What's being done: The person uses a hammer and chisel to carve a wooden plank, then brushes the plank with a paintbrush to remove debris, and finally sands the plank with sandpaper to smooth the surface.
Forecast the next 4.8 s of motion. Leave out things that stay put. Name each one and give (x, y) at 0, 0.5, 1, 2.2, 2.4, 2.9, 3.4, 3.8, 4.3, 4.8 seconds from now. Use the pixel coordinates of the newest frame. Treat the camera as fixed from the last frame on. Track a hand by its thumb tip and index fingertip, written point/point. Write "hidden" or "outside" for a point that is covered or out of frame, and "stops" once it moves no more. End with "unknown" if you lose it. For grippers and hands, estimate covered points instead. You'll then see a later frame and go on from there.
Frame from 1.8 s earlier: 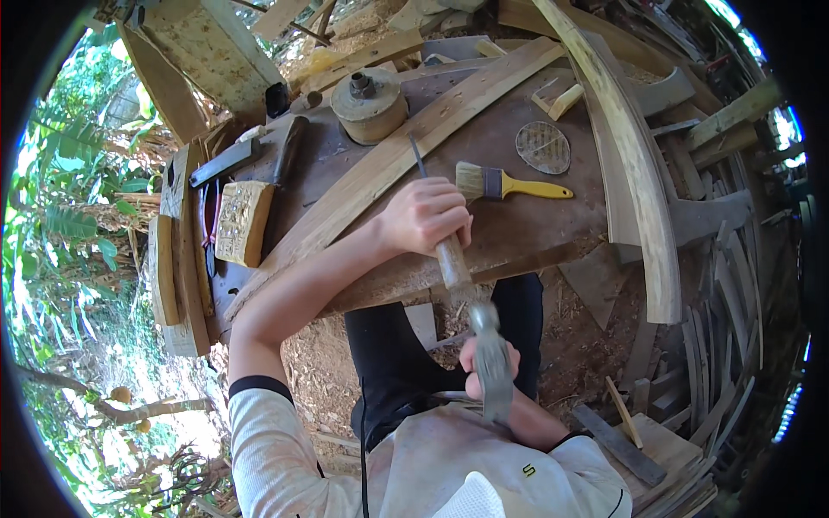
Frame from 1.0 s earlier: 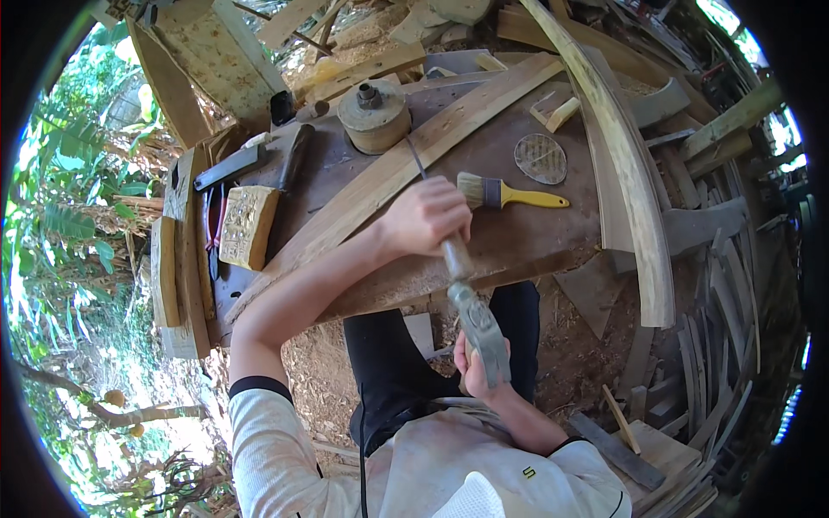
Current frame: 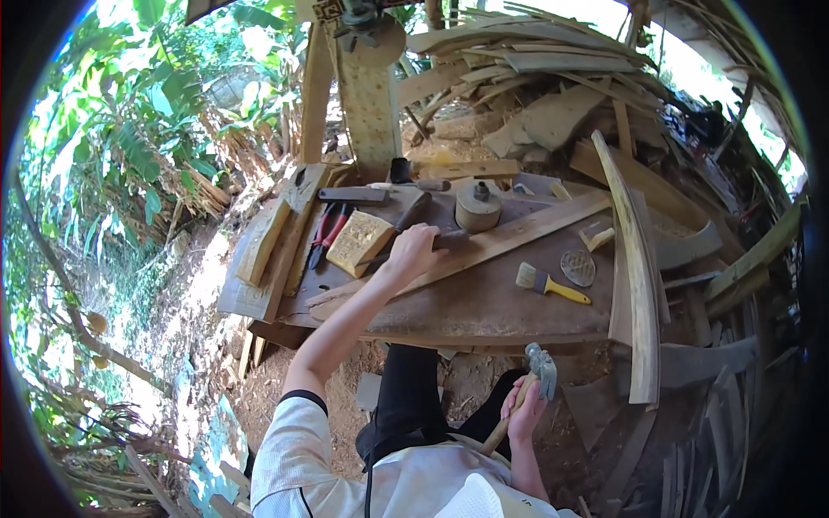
wooden-handled chisel: (434, 242) (415, 233) stops
claw hammer: (522, 395) (477, 363) (344, 304) (294, 288) (299, 286) stops
yellow-handled paintbrush: (551, 285) (551, 285) (551, 285) (551, 285) (551, 285) (555, 291) (561, 292) (577, 265) (556, 246) (526, 260)
long flat wooden plank: (466, 253) (466, 253) (466, 253) (466, 253) (466, 253) (470, 249) (463, 277) (455, 294) (450, 300) (441, 308)
left hand: (449, 254)/(438, 238) (460, 374)/(459, 355) (350, 348)/(353, 357) (284, 316)/(294, 325) (296, 329)/(282, 322) (362, 311)/(333, 277) (365, 371)/(335, 335) (346, 388)/(317, 357) (346, 393)/(315, 357) (340, 397)/(311, 363)
right hand: (536, 381)/(518, 384) (485, 338)/(483, 333) (516, 271)/(523, 264) (546, 273)/(561, 285) (549, 272)/(562, 284) (559, 265)/(562, 273) (566, 266)/(565, 279) (583, 266)/(577, 264) (566, 248)/(571, 244) (554, 233)/(550, 236)

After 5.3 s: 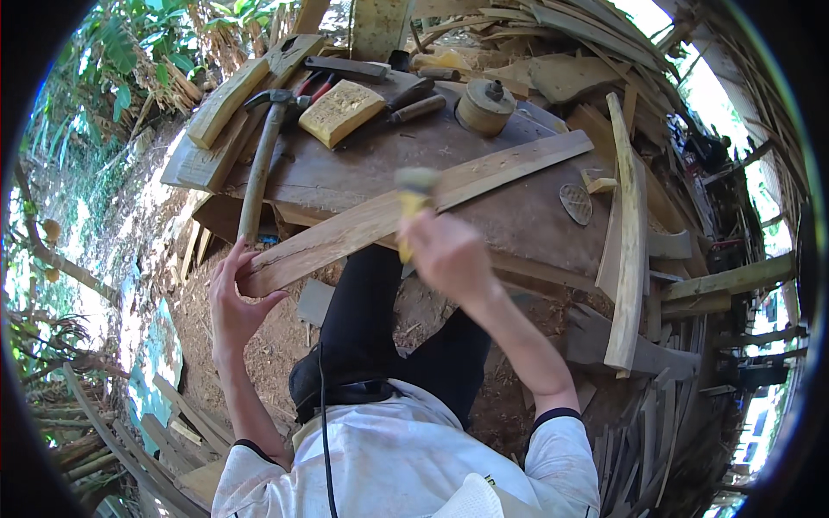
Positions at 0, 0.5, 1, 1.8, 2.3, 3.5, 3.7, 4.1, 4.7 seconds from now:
yellow-handled paintbrush: (412, 207) (485, 204) (358, 250) (392, 249) (451, 214) (494, 180) (510, 182) (546, 177) (550, 170)
long flat wooden plank: (421, 199) (415, 202) (411, 201) (428, 195) (421, 202) (421, 206) (428, 203) (430, 204) (403, 218)
left hand: (286, 298)/(244, 238) (290, 295)/(240, 234) (260, 291)/(221, 237) (300, 284)/(282, 246) (281, 305)/(266, 250) (302, 305)/(286, 250) (308, 303)/(291, 247) (293, 303)/(287, 254) (249, 327)/(241, 278)
right hand: (415, 235)/(415, 226) (475, 218)/(476, 200) (369, 287)/(356, 270) (414, 282)/(404, 265) (491, 224)/(481, 209) (511, 190)/(503, 182) (519, 190)/(513, 181) (545, 185)/(542, 176) (560, 171)/(554, 168)

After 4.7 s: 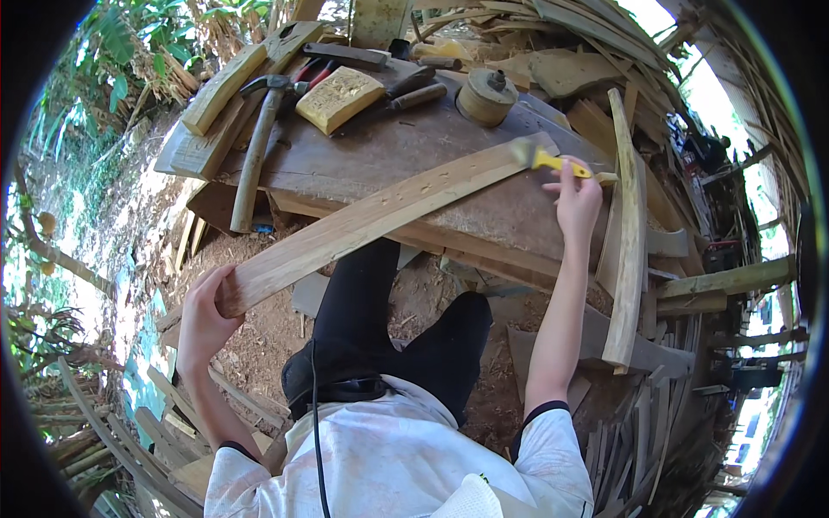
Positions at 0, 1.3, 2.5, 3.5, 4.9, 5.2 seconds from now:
yellow-handled paintbrush: (544, 159) (545, 146) (544, 176) (547, 191) (604, 228) (591, 202)
right hand: (554, 161)/(548, 157) (567, 143)/(559, 143) (573, 158)/(565, 163) (576, 156)/(571, 165) (606, 195)/(614, 203) (592, 177)/(592, 186)

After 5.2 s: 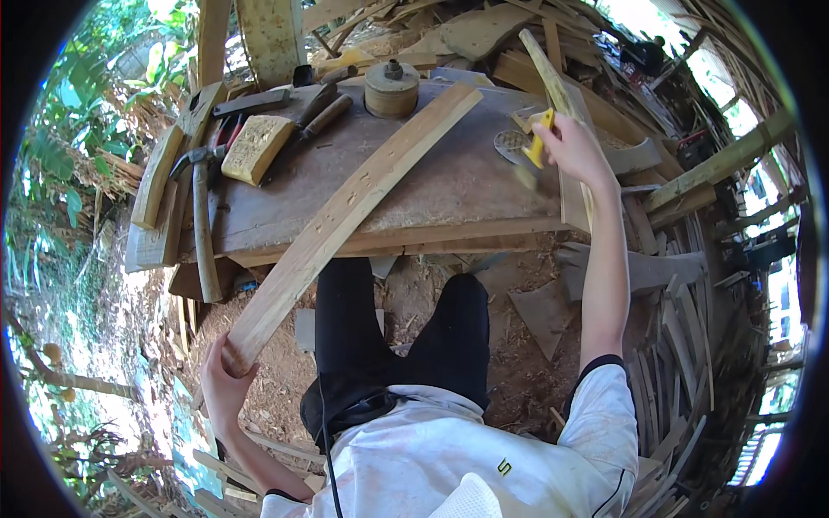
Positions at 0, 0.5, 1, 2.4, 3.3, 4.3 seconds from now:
yellow-handled paintbrush: (536, 150) (492, 81) (456, 82) (514, 81) (488, 77) (462, 89)
long flat wooden plank: (343, 211) (347, 192) (343, 181) (338, 186) (356, 179) (342, 189)
left hand: (256, 370)/(227, 333) (274, 371)/(243, 340) (280, 372)/(250, 344) (284, 373)/(254, 345) (284, 373)/(255, 345) (274, 375)/(261, 340)
right hand: (527, 125)/(532, 134) (496, 66)/(497, 78) (471, 61)/(472, 71) (518, 65)/(523, 73) (490, 63)/(492, 69) (466, 75)/(467, 86)

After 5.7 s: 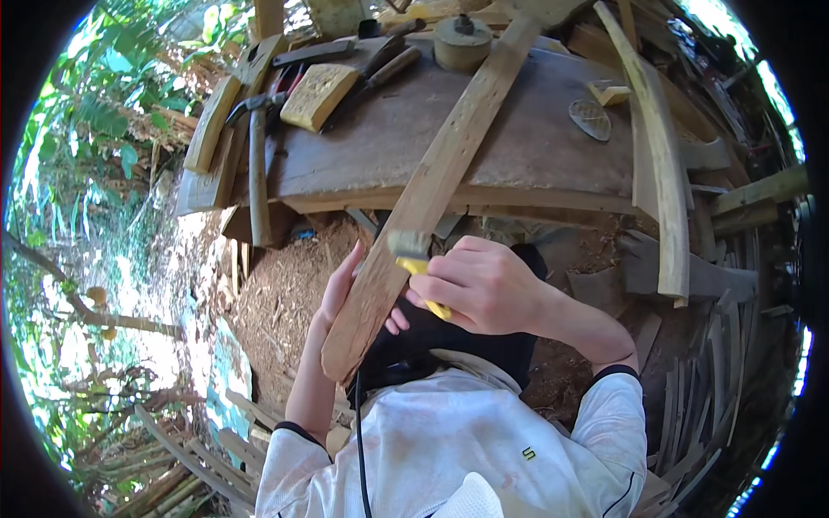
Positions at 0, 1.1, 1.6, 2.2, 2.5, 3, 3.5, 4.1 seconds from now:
yellow-handled paintbrush: (417, 268) (346, 344) (454, 181) (466, 183) (452, 180) (515, 92) (522, 69) (536, 42)
long flat wooden plank: (440, 171) (415, 194) (423, 199) (409, 199) (400, 199) (399, 197) (403, 194) (413, 176)
left hand: (353, 242)/(413, 265) (317, 256)/(387, 251) (330, 265)/(389, 269) (296, 301)/(346, 307) (281, 328)/(326, 326) (278, 334)/(326, 340) (279, 334)/(328, 341) (277, 326)/(326, 334)
right hand: (427, 294)/(426, 279) (381, 373)/(362, 364) (461, 212)/(459, 198) (503, 168)/(491, 163) (492, 153)/(480, 154) (525, 98)/(519, 92) (535, 63)/(530, 58) (531, 45)/(531, 40)

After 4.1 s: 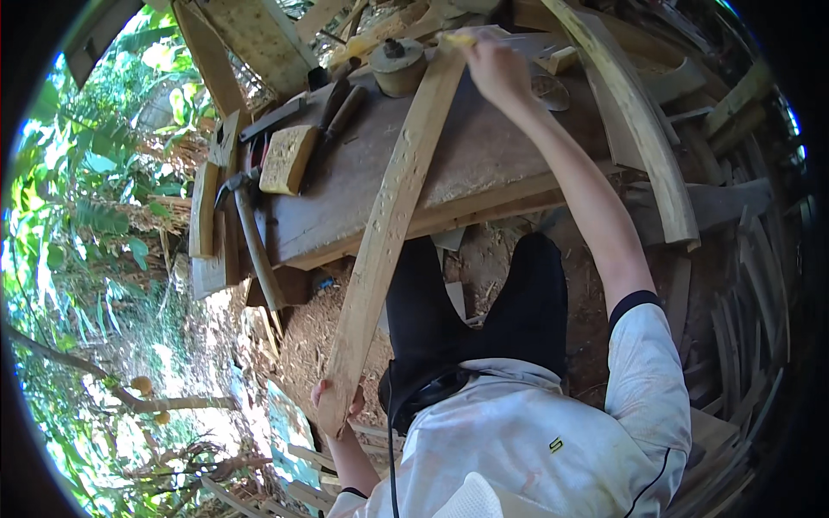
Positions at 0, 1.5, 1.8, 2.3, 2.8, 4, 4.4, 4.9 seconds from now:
yellow-handled paintbrush: (456, 40) (402, 263) (412, 242) (411, 327) (392, 318) (439, 224) (410, 259) (421, 285)
long flat wooden plank: (395, 207) (403, 200) (404, 198) (401, 206) (399, 214) (390, 218) (383, 228) (382, 227)
left hand: (313, 381)/(360, 376) (328, 319)/(381, 305) (316, 337)/(379, 327) (326, 328)/(387, 329) (322, 321)/(380, 312) (321, 341)/(379, 339) (316, 348)/(372, 343) (316, 343)/(361, 328)
right hand: (451, 45)/(451, 40) (419, 296)/(406, 284) (425, 282)/(412, 272) (439, 325)/(427, 319) (412, 349)/(399, 344) (453, 240)/(450, 229) (437, 239)/(432, 228) (425, 276)/(420, 280)

